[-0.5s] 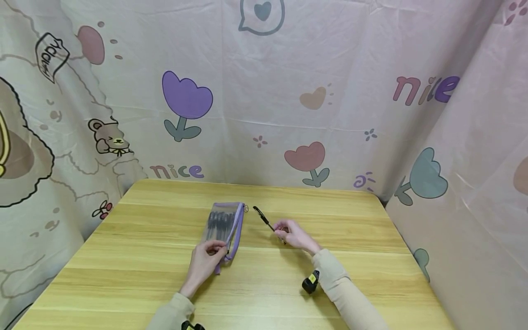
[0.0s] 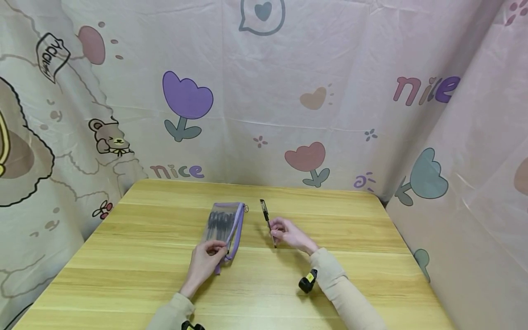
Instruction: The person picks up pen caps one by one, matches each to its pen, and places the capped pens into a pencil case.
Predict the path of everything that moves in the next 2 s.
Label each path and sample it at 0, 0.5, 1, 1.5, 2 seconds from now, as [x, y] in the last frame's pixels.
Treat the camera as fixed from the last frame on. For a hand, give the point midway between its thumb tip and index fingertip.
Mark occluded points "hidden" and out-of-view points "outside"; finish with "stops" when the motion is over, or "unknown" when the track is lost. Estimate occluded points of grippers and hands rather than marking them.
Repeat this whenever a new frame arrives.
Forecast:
black capped pen: [269, 224] [265, 226] [259, 229] [245, 230] hidden
right hand: [264, 233] [259, 234] [252, 236] [238, 238] unknown

